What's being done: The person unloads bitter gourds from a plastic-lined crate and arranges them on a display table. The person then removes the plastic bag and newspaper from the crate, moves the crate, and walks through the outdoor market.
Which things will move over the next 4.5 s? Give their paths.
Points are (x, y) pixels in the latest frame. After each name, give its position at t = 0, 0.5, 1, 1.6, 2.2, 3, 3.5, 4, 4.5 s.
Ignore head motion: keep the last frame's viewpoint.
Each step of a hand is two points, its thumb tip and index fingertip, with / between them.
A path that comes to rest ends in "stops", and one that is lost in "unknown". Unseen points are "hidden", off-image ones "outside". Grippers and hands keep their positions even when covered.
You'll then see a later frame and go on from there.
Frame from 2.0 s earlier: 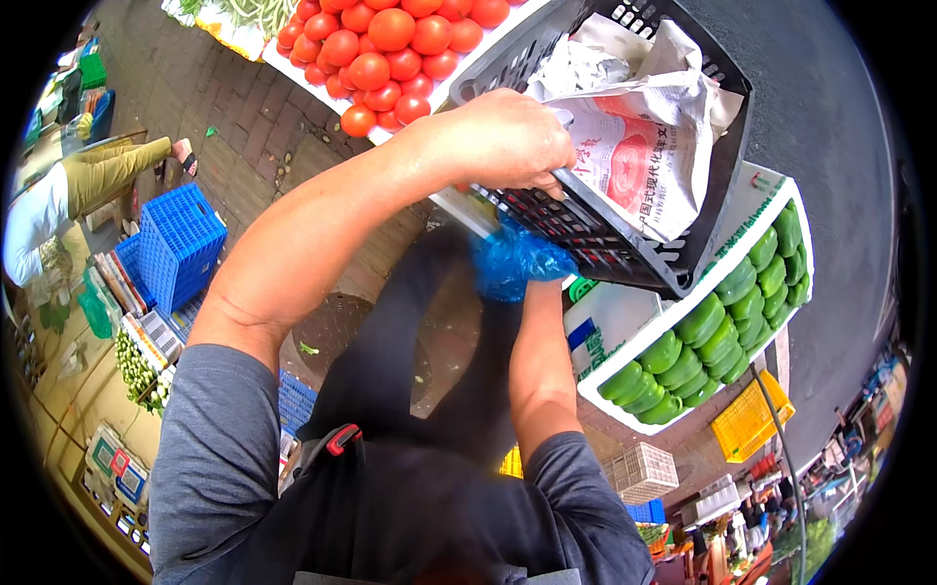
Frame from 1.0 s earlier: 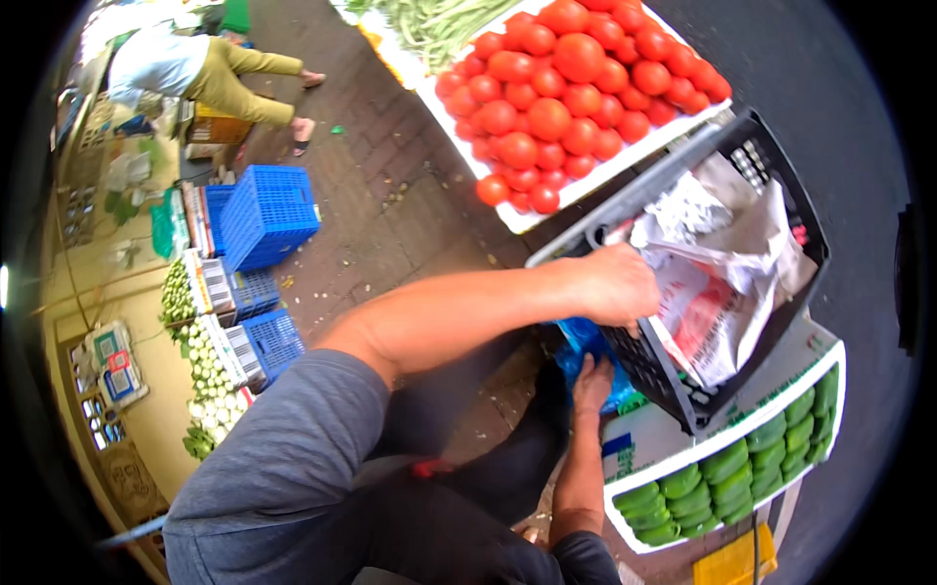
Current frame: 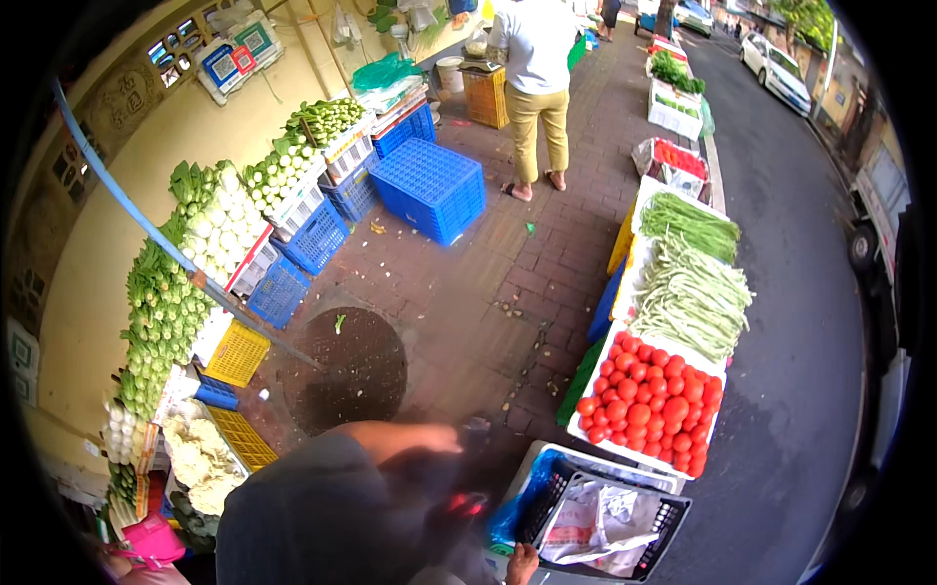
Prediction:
black plastic crate lined with newspaper: (603, 526) (611, 518) (623, 509) hidden hidden hidden hidden hidden hidden
left hand: (461, 455)/(446, 450) (439, 441)/(436, 440) (418, 418)/(432, 415) (469, 277)/(467, 287) (540, 169)/(536, 175) (562, 131)/(554, 132) (605, 136)/(603, 143) (553, 116)/(548, 119) (572, 112)/(568, 116)
right hand: (510, 549)/(522, 543) (545, 513)/(545, 516) (544, 467)/(549, 468) (637, 251)/(636, 258) (646, 255)/(646, 265) (618, 95)/(618, 100) (631, 90)/(632, 94) (592, 77)/(591, 80) (599, 90)/(599, 93)

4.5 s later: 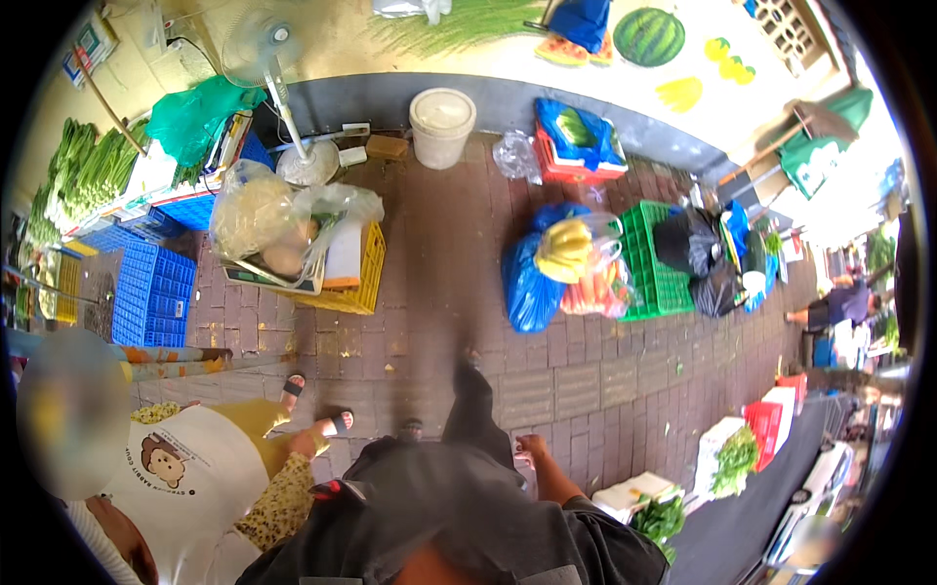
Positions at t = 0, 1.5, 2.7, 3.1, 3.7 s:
metal hook rod with handle: hidden outside (426, 154) hidden hidden
left hand: (322, 445)/(316, 439) (466, 281)/(470, 291) (524, 372)/(524, 370) (561, 337)/(563, 331) (519, 484)/(518, 479)
right hand: (510, 445)/(513, 442) outside (458, 158)/(457, 154) (384, 285)/(383, 281) (394, 375)/(394, 370)

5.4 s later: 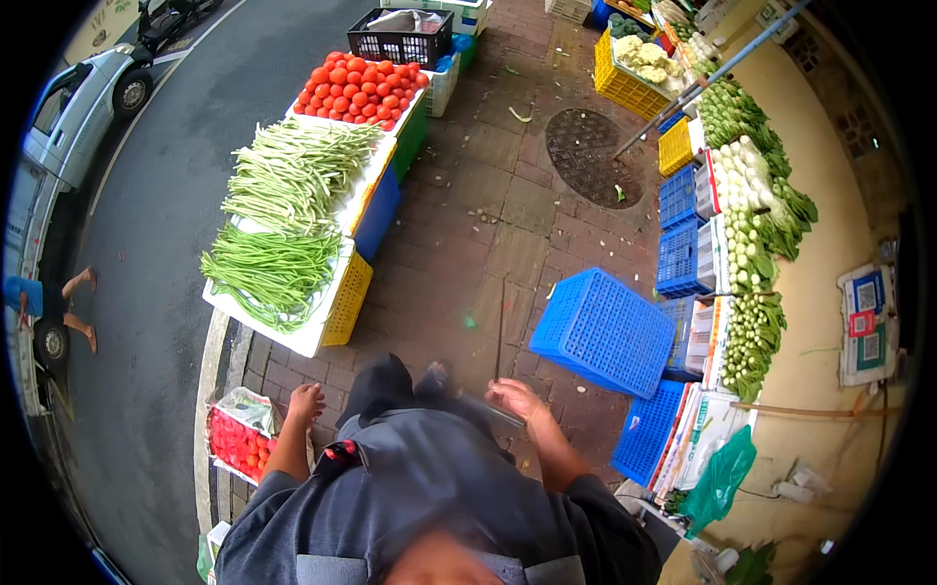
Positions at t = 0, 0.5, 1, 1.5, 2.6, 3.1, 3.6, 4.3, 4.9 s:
metal hook rod with handle: (501, 344) (552, 177) (526, 115) (508, 85) (500, 70) (483, 116) (506, 87) (523, 52) hidden
pale green bean pod: (518, 116) (518, 116) (518, 116) (518, 116) (518, 116) (512, 128) (476, 61) hidden hidden
left hand: (320, 388)/(320, 388) (366, 248)/(367, 256) (525, 92)/(517, 94) (515, 72)/(507, 71) (545, 76)/(535, 77) (556, 94)/(551, 92) (552, 81)/(545, 81) (534, 48)/(529, 55) (536, 61)/(533, 65)
right hand: (494, 386)/(489, 387) (539, 217)/(534, 216) (517, 128)/(516, 135) (491, 97)/(492, 103) (523, 107)/(524, 112) (521, 146)/(518, 148) (480, 76)/(473, 75) (498, 55)/(492, 60) (536, 55)/(521, 57)

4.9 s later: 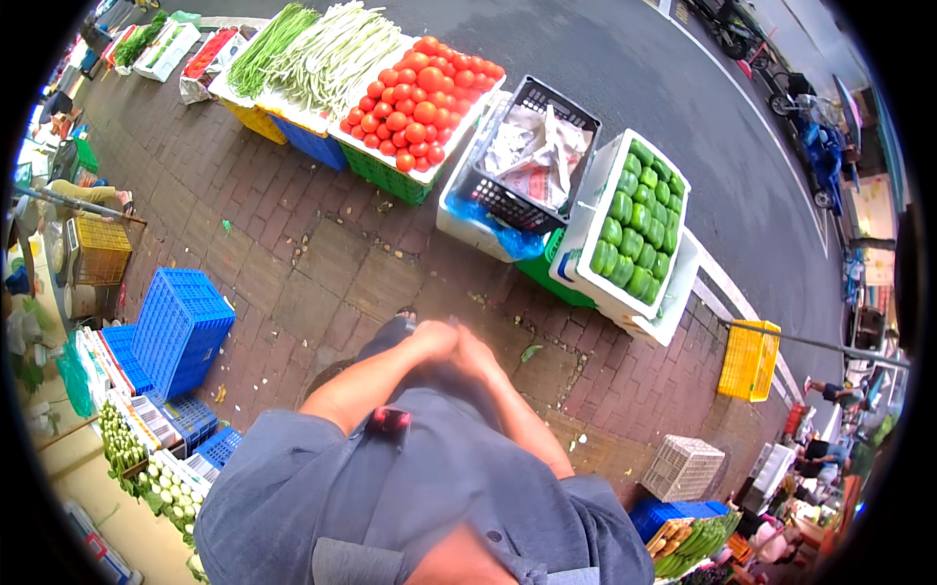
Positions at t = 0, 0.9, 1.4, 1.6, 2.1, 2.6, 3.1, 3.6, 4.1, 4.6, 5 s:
black plastic crate lined with newspaper: (530, 154) (478, 263) (474, 274) (472, 273) (473, 275) (484, 304) (475, 317) (472, 317) (473, 315) (479, 333) (475, 367)
blue plastic bag: (498, 230) (434, 340) (429, 349) (429, 348) (437, 348) (456, 378) (449, 393) (445, 397) (448, 390) (461, 407) (468, 441)
white plastic crate: (480, 212) (439, 276) (433, 282) (428, 287) (432, 301) (441, 315) (433, 331) (429, 324) (428, 326) (438, 342) (431, 361)
left hand: (442, 353)/(442, 348) (404, 445)/(402, 438) (444, 455)/(443, 445) (449, 450)/(448, 443) (443, 468)/(444, 461) (451, 483)/(450, 475) (465, 491)/(465, 481) (475, 497)/(473, 488) (466, 499)/(464, 490) (473, 514)/(473, 507) (496, 521)/(487, 510)
right hand: (445, 353)/(458, 332) (410, 441)/(408, 420) (449, 456)/(435, 438) (449, 457)/(439, 433) (441, 478)/(434, 464) (450, 492)/(441, 478) (467, 494)/(457, 475) (477, 492)/(467, 472) (469, 501)/(462, 481) (477, 508)/(472, 487) (501, 520)/(497, 498)

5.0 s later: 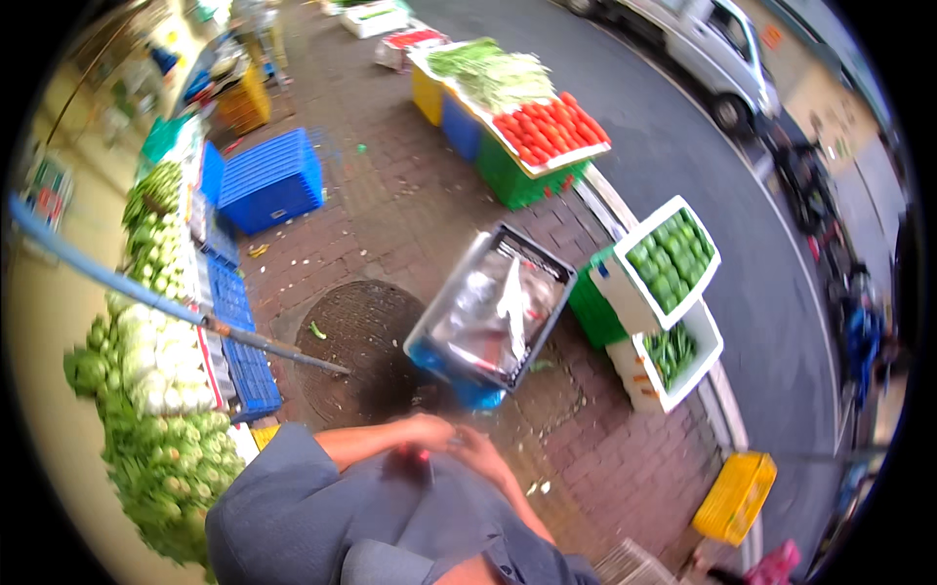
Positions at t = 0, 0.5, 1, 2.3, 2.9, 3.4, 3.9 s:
black plastic crate lined with newspaper: (501, 307) (527, 320) (526, 317) (572, 391) (597, 423) (626, 486) (628, 488)
blue plastic bag: (457, 380) (485, 389) (501, 397) (567, 428) (593, 451) (615, 505) (614, 507)
white plastic crate: (457, 314) (551, 359) (555, 359) (573, 435) (594, 460) (616, 508) (616, 509)
metal hook rod with handle: hidden (460, 397) (473, 371) (525, 454) (566, 482) (592, 534) (595, 535)
left hand: (444, 453)/(440, 443) (456, 415)/(445, 408) (485, 400)/(477, 393) (529, 472)/(524, 467) (562, 494)/(555, 491) (586, 547)/(579, 543) (591, 545)/(586, 542)
right hand: (454, 448)/(461, 428) (545, 499)/(553, 496) (567, 506)/(569, 505) (574, 580)/(575, 578) outside outside outside

